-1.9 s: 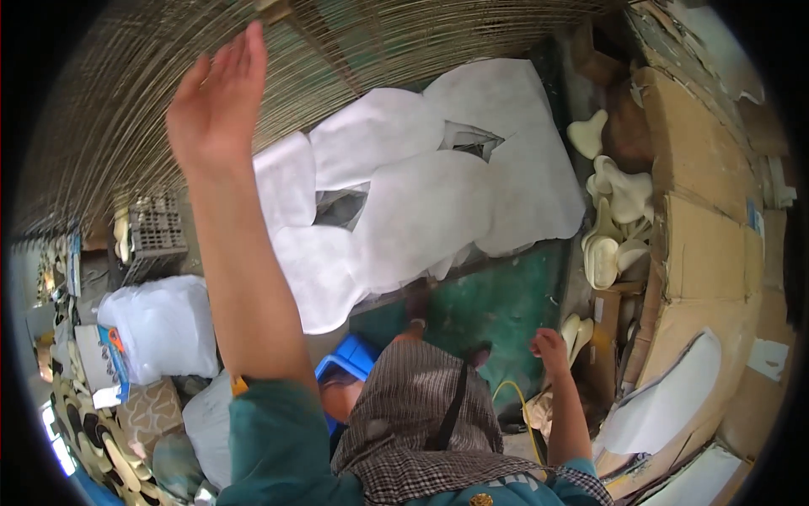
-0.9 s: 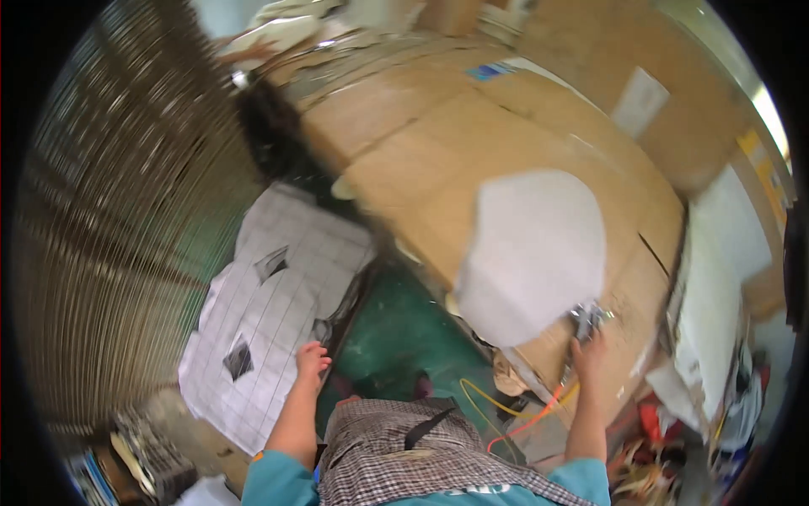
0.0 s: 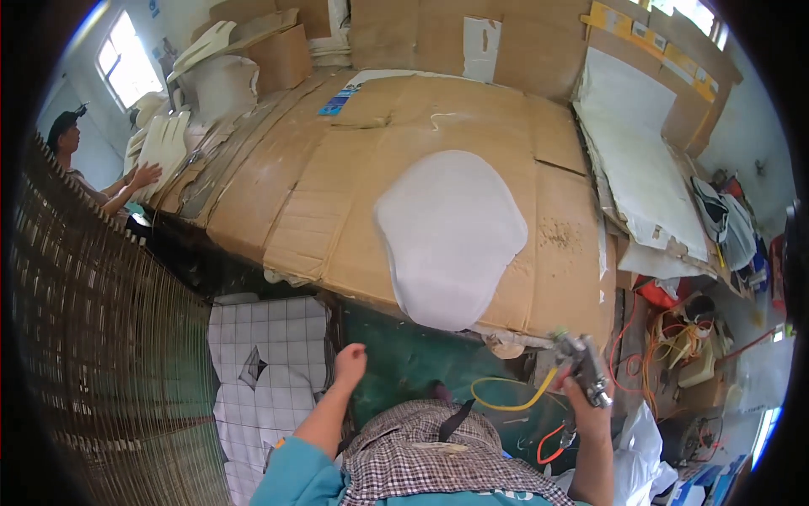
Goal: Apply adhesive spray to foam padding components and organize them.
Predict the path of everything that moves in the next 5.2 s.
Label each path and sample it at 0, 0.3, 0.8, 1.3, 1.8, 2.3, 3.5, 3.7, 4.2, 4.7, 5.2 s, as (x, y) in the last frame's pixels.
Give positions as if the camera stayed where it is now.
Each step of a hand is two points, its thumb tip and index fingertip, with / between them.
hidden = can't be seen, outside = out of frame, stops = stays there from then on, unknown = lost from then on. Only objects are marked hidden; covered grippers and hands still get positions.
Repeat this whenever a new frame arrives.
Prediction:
metal spray gun: (583, 367) (573, 427) (593, 424) (604, 421) (620, 391) (623, 371) (619, 355) (621, 352) (632, 357) (632, 374) (606, 398)
white padding sheet: (450, 238) (450, 238) (450, 238) (450, 238) (449, 238) (451, 237) (451, 237) (447, 207) (279, 277) (233, 353) (275, 326)
left hand: (361, 354)/(361, 347) (310, 382)/(311, 378) (347, 361)/(347, 356) (375, 344)/(375, 339) (411, 303)/(402, 297) (408, 303)/(402, 303) (417, 294)/(416, 291) (412, 228)/(409, 219) (212, 291)/(191, 277) (189, 341)/(177, 322) (207, 336)/(197, 315)
right hand: (568, 382)/(581, 347) (562, 434)/(575, 399) (581, 431)/(596, 395) (594, 436)/(601, 402) (604, 416)/(608, 381) (609, 397)/(611, 366) (613, 380)/(610, 357) (614, 379)/(607, 360) (619, 385)/(624, 357) (623, 394)/(624, 378) (598, 413)/(605, 379)

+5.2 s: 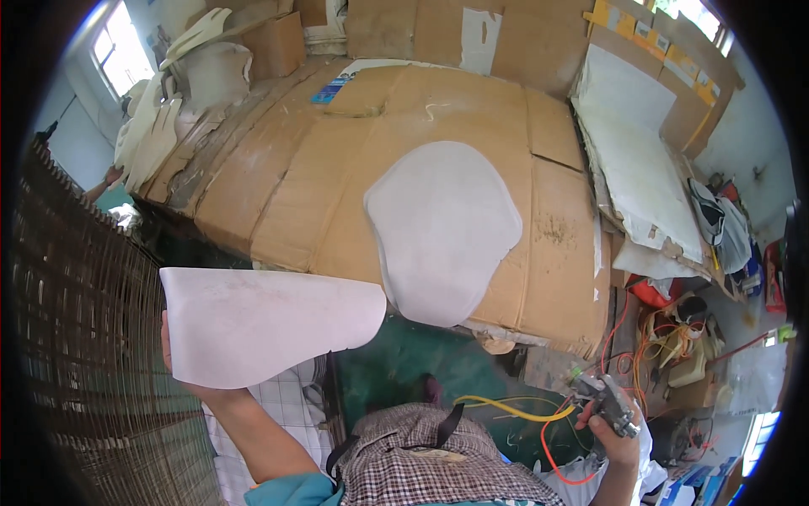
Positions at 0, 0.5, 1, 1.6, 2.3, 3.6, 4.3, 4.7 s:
metal spray gun: (605, 401) (621, 367) (622, 395) (610, 388) (629, 366) (510, 242) stops
white padding sheet: (259, 324) (255, 332) (267, 332) (280, 335) (273, 333) (260, 358) (222, 327) (222, 327)
left hand: (190, 333)/(180, 311) (188, 315)/(207, 289) (194, 311)/(215, 291) (205, 311)/(225, 295) (214, 314)/(226, 294) (200, 398)/(200, 392) (256, 377)/(255, 375) (399, 322)/(396, 315)
right hand: (595, 414)/(601, 380) (608, 381)/(607, 369) (608, 412)/(614, 386) (602, 400)/(606, 373) (617, 382)/(618, 348) (265, 298)/(260, 290) (313, 310)/(311, 301) (417, 287)/(423, 284)

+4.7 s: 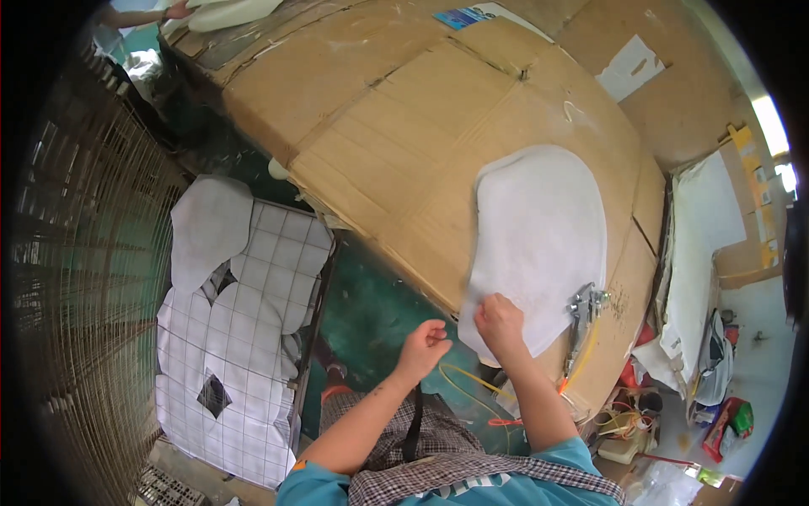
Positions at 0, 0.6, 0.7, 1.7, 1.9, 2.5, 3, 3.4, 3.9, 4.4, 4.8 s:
metal spray gun: (584, 307) (584, 307) (584, 307) hidden hidden hidden (586, 308) (629, 358) (639, 455) (620, 501) outside
white padding sheet: (537, 247) (519, 253) (479, 253) (240, 309) (249, 270) (279, 276) stops
left hand: (444, 341)/(441, 329) (402, 321)/(401, 330) (362, 323)/(362, 324) (229, 398)/(227, 391) (247, 360)/(245, 355) (277, 360)/(270, 358) (343, 370)/(338, 361) (340, 361)/(336, 351) (358, 336)/(356, 325) (339, 344)/(338, 335) (354, 341)/(353, 331)
right hand: (480, 310)/(488, 310) (584, 301)/(600, 288) (579, 277)/(593, 267) (267, 234)/(263, 226) (281, 204)/(281, 198) (381, 314)/(378, 302) (579, 326)/(594, 309) (609, 373)/(615, 358) (603, 460)/(619, 427) (588, 501)/(605, 474) outside/(612, 482)

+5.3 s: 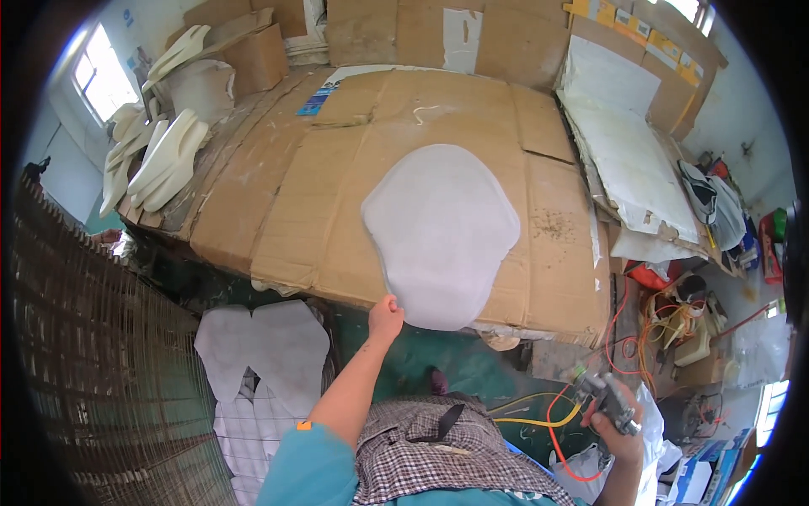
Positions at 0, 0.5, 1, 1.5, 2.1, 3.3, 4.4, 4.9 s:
metal spray gun: (607, 398) (626, 351) (618, 388) (621, 343) (634, 372) (605, 387) (602, 409) (613, 397)
white padding sheet: (440, 234) (441, 234) (441, 234) (439, 233) (440, 235) (312, 270) (238, 347) (244, 349)
left hand: (400, 310)/(393, 299) (407, 302)/(400, 303) (406, 299)/(397, 304) (406, 300)/(396, 302) (404, 307)/(399, 313) (233, 258)/(240, 232) (181, 313)/(195, 287) (175, 317)/(191, 290)
right hand: (595, 415)/(602, 379) (610, 369)/(620, 339) (612, 403)/(617, 368) (608, 366)/(614, 340) (620, 392)/(630, 357) (603, 404)/(604, 370) (595, 431)/(602, 390) (606, 409)/(612, 376)

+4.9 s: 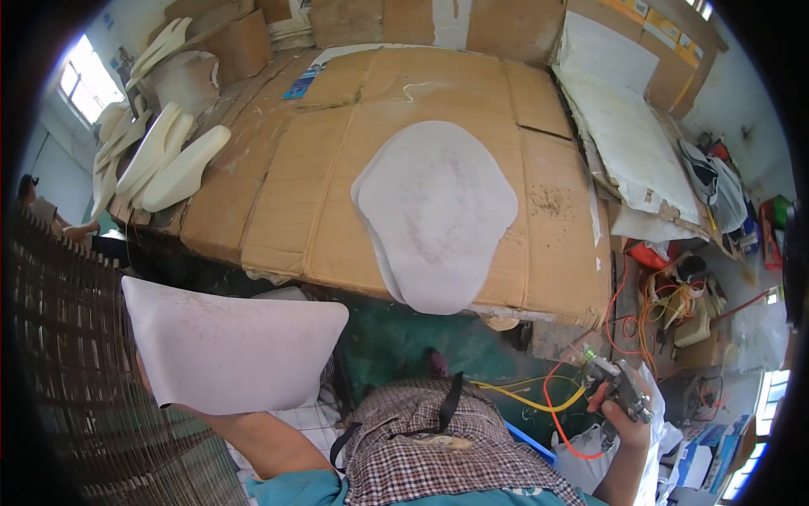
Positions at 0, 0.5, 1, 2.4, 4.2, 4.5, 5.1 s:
metal spray gun: (618, 386) (641, 355) (647, 334) hidden hidden hidden hidden
white padding sheet: (230, 348) (234, 343) (235, 348) (285, 491) (270, 504) stops
white padding sheet: (436, 215) (436, 215) (436, 215) (436, 215) (379, 322) (321, 455) (336, 505)
left hand: (160, 319)/(175, 289) (161, 326)/(177, 294) (161, 357)/(173, 319) outside (353, 408)/(350, 405) outside outside
right hand: (611, 399)/(617, 364) (626, 378)/(628, 356) (637, 352)/(641, 320) (265, 473)/(264, 465) (422, 254)/(417, 254) (318, 417)/(313, 415) (361, 444)/(360, 439)

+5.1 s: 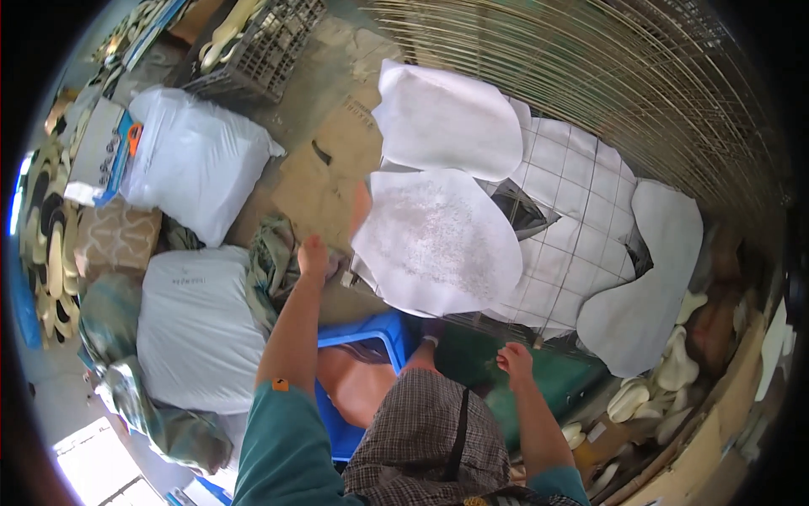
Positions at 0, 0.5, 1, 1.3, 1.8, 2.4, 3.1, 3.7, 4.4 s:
white padding sheet: (436, 240) (436, 240) (441, 233) (454, 221) (454, 221) (454, 221) (454, 221) (454, 221) hidden
stack of brown and white sheets: (358, 383) (358, 383) (358, 383) (358, 383) (353, 376) (346, 379) (340, 407) outside outside
left hand: (332, 240)/(330, 234) (384, 306)/(387, 308) (366, 245)/(369, 244) (325, 347)/(327, 345) (376, 389)/(376, 386) (383, 357)/(378, 362) (356, 430)/(353, 426) outside outside
right hand: (511, 351)/(514, 346) (520, 417)/(519, 417) (502, 392)/(500, 393) (428, 390)/(426, 386) (404, 366)/(407, 350) (398, 377)/(404, 364) (378, 446)/(377, 442) (508, 410)/(477, 383) outside

